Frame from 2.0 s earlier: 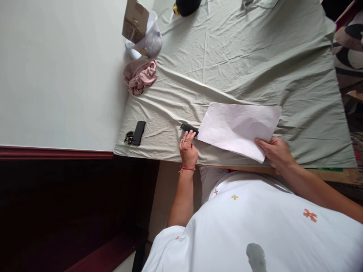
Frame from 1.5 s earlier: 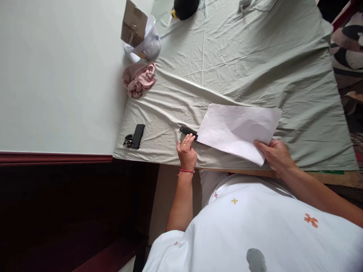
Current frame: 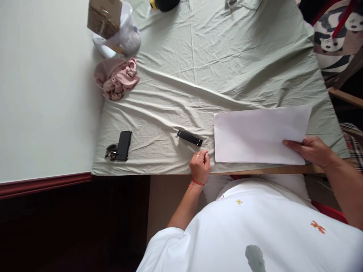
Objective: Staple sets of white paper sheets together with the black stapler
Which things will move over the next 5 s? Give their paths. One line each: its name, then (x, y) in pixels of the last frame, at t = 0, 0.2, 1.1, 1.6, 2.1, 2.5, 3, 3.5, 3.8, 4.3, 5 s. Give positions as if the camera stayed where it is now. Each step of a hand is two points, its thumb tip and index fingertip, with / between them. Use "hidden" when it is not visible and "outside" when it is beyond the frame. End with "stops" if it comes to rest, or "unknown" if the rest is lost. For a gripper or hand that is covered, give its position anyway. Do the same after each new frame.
stack of white paper sheets: (261, 137) (261, 137) (242, 138) (247, 133) (248, 132) (248, 131) (249, 130) (250, 130) (250, 129) (246, 134) (246, 134)
left hand: (206, 154)/(209, 152) (206, 154)/(209, 153) (208, 152)/(206, 161) (207, 153)/(207, 156) (208, 153)/(208, 158) (210, 154)/(209, 159) (211, 156)/(210, 158) (211, 154)/(210, 159) (212, 157)/(211, 159) (209, 152)/(208, 157) (208, 151)/(208, 158)
right hand: (279, 144)/(283, 144) (280, 146)/(282, 145) (273, 137)/(273, 134) (279, 135)/(281, 134) (280, 134)/(280, 134) (280, 134)/(281, 133) (280, 134)/(282, 133) (280, 134)/(282, 133) (280, 134)/(282, 133) (278, 135)/(279, 134) (278, 134)/(279, 135)

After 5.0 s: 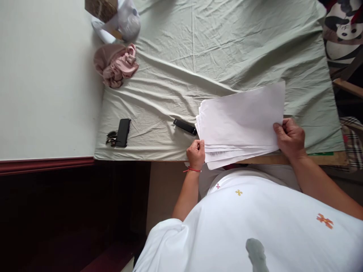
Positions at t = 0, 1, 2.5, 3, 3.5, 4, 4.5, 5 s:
stack of white paper sheets: (241, 124) (250, 101) (239, 123) (244, 125) (236, 123) stops
left hand: (203, 140)/(203, 147) (193, 132)/(188, 130) (208, 137)/(208, 140) (209, 143)/(204, 142) (199, 139)/(195, 142) (192, 138)/(189, 141) (188, 141)/(188, 128) (187, 140)/(191, 127)
right hand: (273, 125)/(275, 126) (281, 127)/(285, 121) (259, 132)/(261, 131) (263, 135)/(268, 135) (254, 133)/(257, 133) (251, 132)/(254, 133) stops

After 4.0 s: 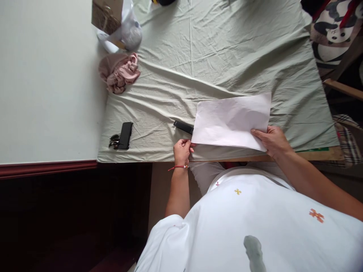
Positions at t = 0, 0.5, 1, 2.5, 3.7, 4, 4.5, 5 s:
stack of white paper sheets: (231, 122) (232, 122) (233, 121) (244, 128) (241, 124) stops
left hand: (192, 139)/(189, 141) (188, 141)/(188, 129) (187, 141)/(191, 128) (204, 138)/(204, 139) (207, 142)/(204, 144) (209, 143)/(206, 141) (210, 145)/(206, 141) (204, 142)/(200, 151)
right hand: (248, 131)/(251, 131) (247, 131)/(250, 132) (247, 131)/(250, 131) (265, 133)/(268, 133) (270, 128)/(275, 131) stops

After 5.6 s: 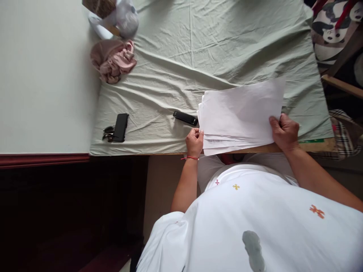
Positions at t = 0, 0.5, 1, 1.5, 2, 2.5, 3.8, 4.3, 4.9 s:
stack of white paper sheets: (240, 116) (241, 116) (240, 117) (240, 117) (240, 117) (239, 115) (240, 112) (239, 114) (243, 107)
left hand: (203, 129)/(201, 132) (199, 127)/(200, 132) (199, 129)/(200, 134) (199, 128)/(200, 133) (201, 129)/(200, 132) (201, 131)/(199, 129) (203, 130)/(197, 121) (206, 136)/(202, 129) (207, 128)/(206, 127)
right hand: (270, 118)/(277, 126) (269, 117)/(278, 128) (269, 117)/(277, 128) (268, 118)/(278, 128) (267, 118)/(277, 128) (266, 124)/(265, 116) (267, 122)/(269, 117) (260, 125)/(260, 115) (259, 120)/(260, 113)

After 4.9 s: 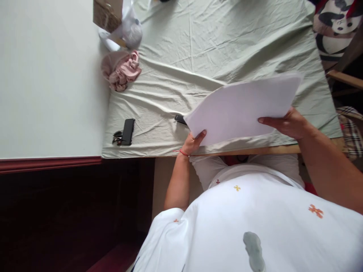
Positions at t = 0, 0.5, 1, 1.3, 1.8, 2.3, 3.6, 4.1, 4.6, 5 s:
stack of white paper sheets: (241, 110) (241, 124) (245, 119) (237, 118) (234, 117) (235, 116) (247, 120) (250, 120) (241, 119) (244, 116)
left hand: (206, 131)/(206, 130) (211, 135)/(210, 136) (204, 133)/(201, 136) (195, 132)/(196, 134) (187, 133)/(188, 129) (185, 135)/(186, 122) (190, 140)/(189, 132) (206, 131)/(204, 129) (204, 132)/(204, 134) (206, 133)/(204, 134)
right hand: (258, 122)/(259, 114) (260, 129)/(263, 126) (260, 126)/(264, 124) (251, 125)/(255, 123) (245, 126)/(250, 123) (246, 123)/(249, 121) (260, 127)/(265, 124) (269, 128)/(271, 123) (267, 125)/(266, 119) (268, 124)/(267, 118)

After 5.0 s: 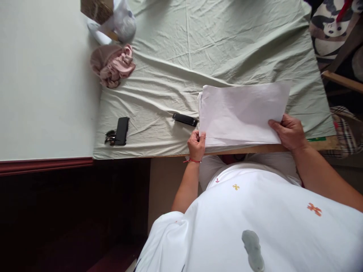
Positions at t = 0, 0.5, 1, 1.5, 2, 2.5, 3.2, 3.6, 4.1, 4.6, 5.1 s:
left hand: (204, 132)/(202, 133) (203, 132)/(202, 138) (203, 132)/(201, 140) (205, 133)/(203, 138) (204, 132)/(202, 141) (205, 133)/(203, 139) (202, 132)/(202, 134) stops

